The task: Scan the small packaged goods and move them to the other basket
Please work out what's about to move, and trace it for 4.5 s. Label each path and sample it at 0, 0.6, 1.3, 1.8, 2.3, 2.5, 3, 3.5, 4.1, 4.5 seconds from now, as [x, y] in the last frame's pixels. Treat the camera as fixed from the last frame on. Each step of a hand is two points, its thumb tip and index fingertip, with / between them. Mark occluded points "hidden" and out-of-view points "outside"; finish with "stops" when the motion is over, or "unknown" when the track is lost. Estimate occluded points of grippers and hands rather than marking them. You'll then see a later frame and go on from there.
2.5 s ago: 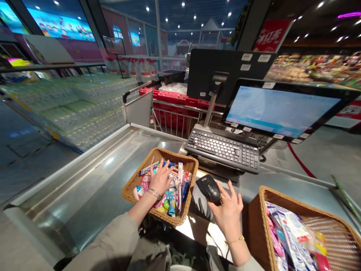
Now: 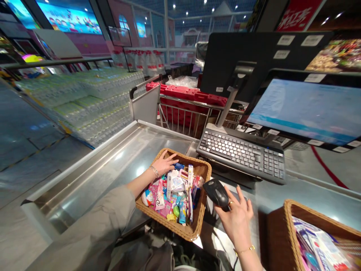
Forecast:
black handheld barcode scanner: [217, 193] [216, 197] [220, 203] [223, 205] [227, 206] [227, 206] [225, 205] [230, 206] [237, 213] [245, 220]
slim white and blue pack: [182, 174] [182, 174] [182, 174] [182, 174] [182, 174] [182, 174] [182, 178] [190, 176] [215, 182] [222, 184]
left hand: [171, 169]/[172, 172] [169, 169]/[172, 170] [178, 181]/[174, 176] [182, 186]/[180, 182] unknown
right hand: [216, 201]/[219, 204] [216, 206]/[217, 204] [220, 214]/[222, 212] [226, 218]/[225, 214] [229, 219]/[229, 216] [229, 219]/[229, 215] [226, 217]/[226, 212] [232, 219]/[231, 215] [242, 230]/[240, 227] [249, 236]/[247, 229]

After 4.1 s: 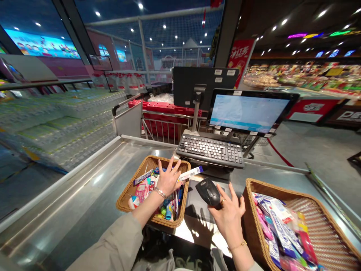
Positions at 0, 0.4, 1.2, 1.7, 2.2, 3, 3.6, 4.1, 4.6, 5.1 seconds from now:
black handheld barcode scanner: [209, 193] [214, 196] [223, 200] [237, 201] [261, 212] [295, 232] [336, 257] [315, 242] [246, 204] [212, 194]
slim white and blue pack: [191, 173] [196, 173] [206, 176] [218, 176] [232, 178] [254, 189] [279, 202] [268, 210] stops
left hand: [182, 181]/[182, 174] [187, 182]/[188, 175] [195, 183]/[197, 175] [206, 181]/[207, 174] [219, 182]/[221, 175] [240, 190]/[242, 184] [262, 197]/[274, 192] [248, 189]/[255, 175] [205, 185]/[208, 171] [170, 181]/[174, 170]
right hand: [213, 204]/[211, 203] [217, 207]/[216, 203] [226, 213]/[225, 208] [238, 214]/[238, 208] [260, 220]/[265, 213] [291, 241]/[298, 236] [327, 264]/[338, 265] [310, 250]/[316, 249] [245, 213]/[249, 207] [213, 204]/[215, 202]

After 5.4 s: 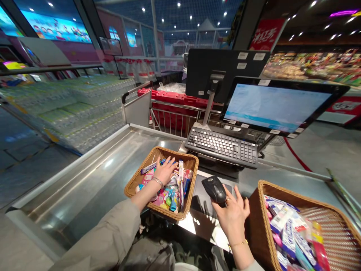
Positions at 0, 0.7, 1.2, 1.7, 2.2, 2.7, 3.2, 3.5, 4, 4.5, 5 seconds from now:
black handheld barcode scanner: [215, 190] [214, 187] [213, 187] [214, 189] [212, 188] [215, 189] [221, 193] [224, 196] [228, 199] [228, 199] [231, 200]
slim white and blue pack: hidden hidden hidden hidden [172, 168] [185, 167] [198, 169] [203, 170] [208, 171] stops
left hand: [173, 172]/[179, 164] [179, 170]/[185, 167] [175, 167]/[176, 169] [172, 168]/[175, 168] [164, 164]/[163, 166] [174, 166]/[171, 167] [186, 167]/[184, 168] [191, 169]/[189, 169] [197, 168]/[194, 170] [197, 168]/[195, 169] [199, 168]/[197, 169]
right hand: [215, 199]/[216, 198] [215, 196]/[216, 195] [213, 195]/[214, 194] [214, 197]/[215, 195] [213, 197]/[213, 194] [216, 199]/[216, 198] [223, 205]/[223, 202] [228, 209]/[226, 204] [232, 212]/[230, 208] [232, 212]/[231, 207] [235, 213]/[234, 208]

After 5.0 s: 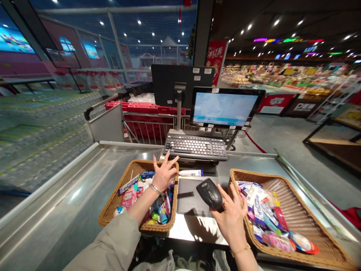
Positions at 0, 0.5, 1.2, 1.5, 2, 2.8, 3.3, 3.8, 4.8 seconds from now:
black handheld barcode scanner: [210, 194] [224, 196] [249, 203] [263, 207] [288, 219] [314, 238] [263, 205] [217, 191] [193, 185]
slim white and blue pack: [191, 173] [201, 174] [216, 175] [222, 177] [235, 183] [259, 203] stops
left hand: [179, 173]/[177, 174] [188, 171]/[188, 173] [207, 171]/[205, 171] [215, 172]/[213, 172] [231, 177]/[229, 176] [262, 190]/[266, 177] [226, 183]/[227, 169] [185, 185]/[186, 171] [158, 185]/[159, 173]
right hand: [215, 205]/[213, 201] [228, 208]/[227, 199] [252, 212]/[254, 204] [258, 214]/[263, 210] [283, 227]/[287, 229] [305, 243]/[309, 249] [261, 213]/[264, 211] [219, 200]/[219, 197] [195, 192]/[197, 193]

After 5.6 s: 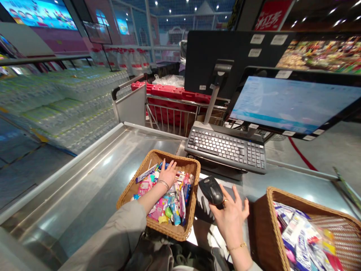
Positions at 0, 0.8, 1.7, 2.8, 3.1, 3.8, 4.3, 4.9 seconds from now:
black handheld barcode scanner: [212, 190] [211, 191] [209, 203] [232, 218] [234, 218] [232, 219] [234, 220] [252, 225]
long red and white toothbrush pack: [180, 177] [179, 178] [180, 182] [212, 187] [215, 187] [215, 187] [216, 187] [229, 190]
left hand: [177, 178]/[179, 171] [174, 178]/[176, 176] [175, 188]/[173, 179] [205, 191]/[203, 179] [207, 191]/[206, 180] [206, 191]/[205, 180] [207, 191]/[206, 180] [218, 193]/[217, 181]
right hand: [213, 200]/[214, 201] [212, 201]/[214, 200] [213, 215]/[213, 215] [241, 236]/[238, 230] [243, 237]/[240, 229] [241, 237]/[238, 229] [243, 239]/[239, 230] [261, 244]/[257, 232]

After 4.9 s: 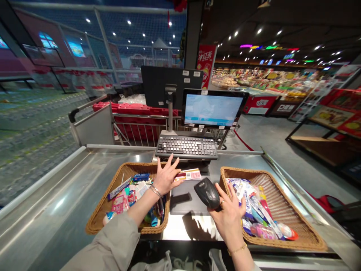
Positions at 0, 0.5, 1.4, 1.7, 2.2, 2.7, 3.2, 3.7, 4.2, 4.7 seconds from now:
black handheld barcode scanner: [207, 193] [221, 193] [246, 199] [258, 204] [277, 214] [269, 207] [237, 193] [211, 190] [189, 190] [181, 190]
long red and white toothbrush pack: [189, 175] [200, 174] [220, 176] [226, 177] [241, 184] [243, 201] stops
left hand: [183, 180]/[181, 172] [194, 179]/[193, 170] unknown
right hand: [213, 203]/[211, 197] [226, 204]/[224, 199] [244, 206]/[247, 201] [255, 210]/[258, 208] [275, 221]/[279, 218] [265, 214]/[271, 209] [237, 201]/[240, 195] [213, 199]/[213, 196] [192, 199]/[192, 196] [183, 198]/[185, 197]

